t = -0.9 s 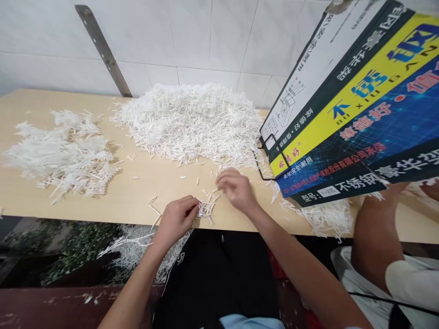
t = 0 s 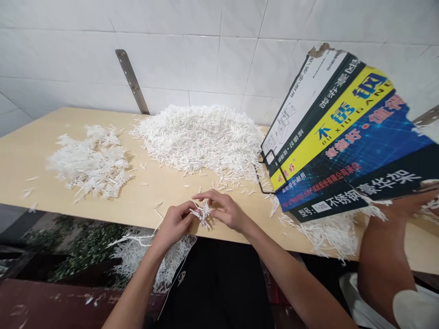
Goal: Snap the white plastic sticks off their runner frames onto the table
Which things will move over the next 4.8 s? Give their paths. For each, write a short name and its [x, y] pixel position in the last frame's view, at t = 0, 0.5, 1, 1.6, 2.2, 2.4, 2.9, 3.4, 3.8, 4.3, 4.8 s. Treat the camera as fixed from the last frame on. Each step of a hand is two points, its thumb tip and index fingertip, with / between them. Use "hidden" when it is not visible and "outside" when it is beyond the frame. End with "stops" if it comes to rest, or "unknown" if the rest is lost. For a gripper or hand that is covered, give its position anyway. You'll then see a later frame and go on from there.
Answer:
white plastic runner frame with sticks: [202, 214] [200, 214] [202, 216] [204, 211] [211, 207] [207, 205] [192, 229] [136, 282] [161, 247] [204, 194] [209, 199]
left hand: [194, 214]/[198, 216] [195, 211]/[198, 215] [194, 214]/[198, 218] [198, 211]/[198, 221] [206, 203]/[206, 210] [205, 202]/[206, 208] [183, 221]/[187, 226] [127, 278]/[131, 272] [155, 243]/[158, 242] [203, 190]/[201, 194] [206, 198]/[206, 203]
right hand: [212, 213]/[195, 199] [202, 209]/[204, 209] [215, 192]/[215, 184] [209, 200]/[210, 209] [222, 186]/[220, 182] [213, 197]/[208, 196] [225, 191]/[222, 185] [187, 201]/[185, 201] [154, 187]/[153, 190] [206, 190]/[202, 188] [220, 178]/[219, 186]

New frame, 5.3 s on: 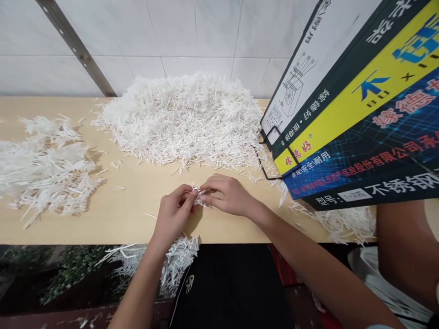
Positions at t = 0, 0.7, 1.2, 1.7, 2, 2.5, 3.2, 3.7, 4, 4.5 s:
left hand: [198, 191]/[197, 198] [195, 190]/[194, 196] [198, 191]/[196, 200] [199, 192]/[197, 197] [202, 195]/[200, 202] [199, 193]/[197, 199] [197, 194]/[195, 201] [198, 196]/[193, 206] [195, 193]/[192, 200] [204, 197]/[198, 209]
right hand: [201, 196]/[199, 194] [197, 203]/[197, 192] [230, 161]/[228, 174] [206, 195]/[198, 184] [210, 181]/[212, 188] [206, 192]/[197, 178] [204, 193]/[194, 180] [234, 160]/[232, 164] [202, 198]/[194, 188] [221, 170]/[219, 173]

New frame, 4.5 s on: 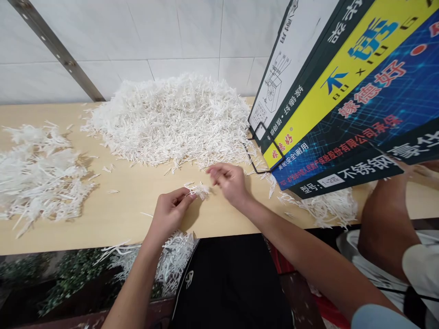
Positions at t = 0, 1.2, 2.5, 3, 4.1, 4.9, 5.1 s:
white plastic runner frame with sticks: [198, 190] [188, 190] [185, 189] [167, 226] [201, 229] [194, 244] [200, 247]
left hand: [197, 193]/[191, 205] [191, 192]/[188, 201] [189, 190]/[184, 202] [156, 180]/[162, 185] [159, 205]/[166, 207] outside [129, 290]/[121, 284]
right hand: [212, 167]/[210, 170] [191, 192]/[189, 194] [210, 164]/[204, 163] [206, 174]/[199, 170] [199, 222]/[197, 216] [191, 234]/[191, 230] [186, 239]/[188, 233]

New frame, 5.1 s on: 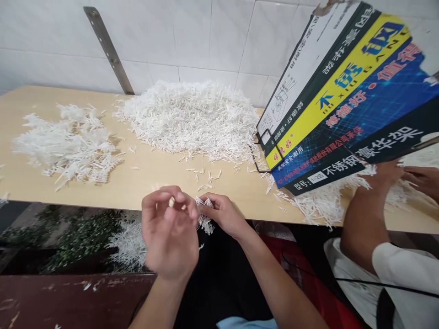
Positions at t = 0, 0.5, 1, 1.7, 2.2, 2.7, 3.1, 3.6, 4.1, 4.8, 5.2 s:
white plastic runner frame with sticks: [205, 218] [210, 196] [210, 196] [216, 203] [215, 203] [214, 201] [215, 202] [216, 202] [212, 193] [211, 193] [217, 196]
left hand: [171, 206]/[168, 200] [199, 193]/[204, 196] [207, 191]/[201, 202] [213, 195]/[206, 206] [214, 196]/[203, 205] [214, 187]/[208, 200] [214, 189]/[204, 202] [216, 190]/[214, 202] [211, 184]/[209, 188] [207, 185]/[205, 187] [215, 189]/[216, 185]
right hand: [195, 207]/[196, 207] [209, 185]/[207, 190] [221, 184]/[214, 172] [216, 183]/[215, 190] [228, 169]/[230, 181] [213, 182]/[211, 183] [224, 169]/[220, 173] [227, 169]/[226, 179] [224, 171]/[217, 171] [225, 171]/[219, 164] [223, 178]/[218, 184]

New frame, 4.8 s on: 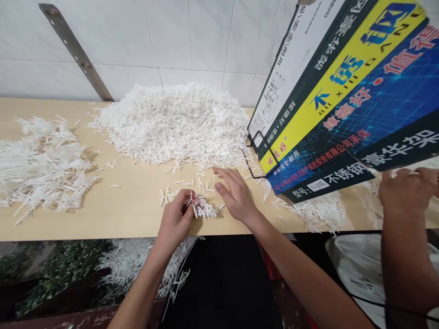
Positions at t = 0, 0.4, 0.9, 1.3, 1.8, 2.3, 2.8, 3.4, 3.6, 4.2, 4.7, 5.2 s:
white plastic runner frame with sticks: [203, 208] [210, 211] [205, 216] [208, 221] [200, 223] [171, 225] [184, 219] [187, 219] [188, 217] [188, 211] [190, 214] [194, 213]
left hand: [197, 200]/[196, 202] [208, 203]/[209, 197] [205, 201]/[202, 208] [209, 206]/[205, 217] [203, 204]/[202, 211] [175, 202]/[174, 204] [182, 203]/[183, 195] [181, 205]/[180, 191] [181, 205]/[182, 192] [179, 209]/[185, 209] [184, 209]/[185, 212] [191, 217]/[196, 218]
right hand: [216, 184]/[210, 174] [216, 190]/[211, 197] [218, 184]/[212, 174] [220, 185]/[216, 193] [227, 177]/[222, 175] [230, 176]/[222, 182] [216, 203]/[210, 204] [234, 182]/[231, 176] [233, 188]/[228, 178] [193, 206]/[196, 206] [188, 216]/[184, 210] [189, 214]/[192, 215]

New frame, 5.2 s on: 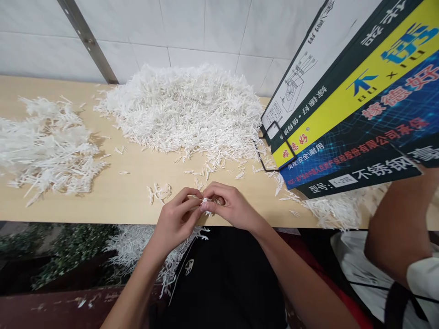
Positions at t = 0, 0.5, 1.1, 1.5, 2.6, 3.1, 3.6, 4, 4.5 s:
white plastic runner frame with sticks: [205, 204] [206, 205] [206, 206] [206, 206] [204, 201] [193, 191] [202, 200] [206, 201] [199, 209]
left hand: [202, 207]/[206, 208] [201, 204]/[201, 213] [201, 204]/[200, 214] [203, 203]/[203, 211] [198, 199]/[196, 210] [194, 194]/[193, 198] [198, 199]/[195, 204] [204, 205]/[203, 208] [200, 204]/[193, 218]
right hand: [201, 205]/[203, 205] [218, 182]/[216, 175] [228, 176]/[223, 186] [204, 197]/[205, 202] [222, 178]/[221, 183] [207, 201]/[201, 185] [199, 206]/[197, 201] [205, 206]/[207, 208] [240, 171]/[233, 182]

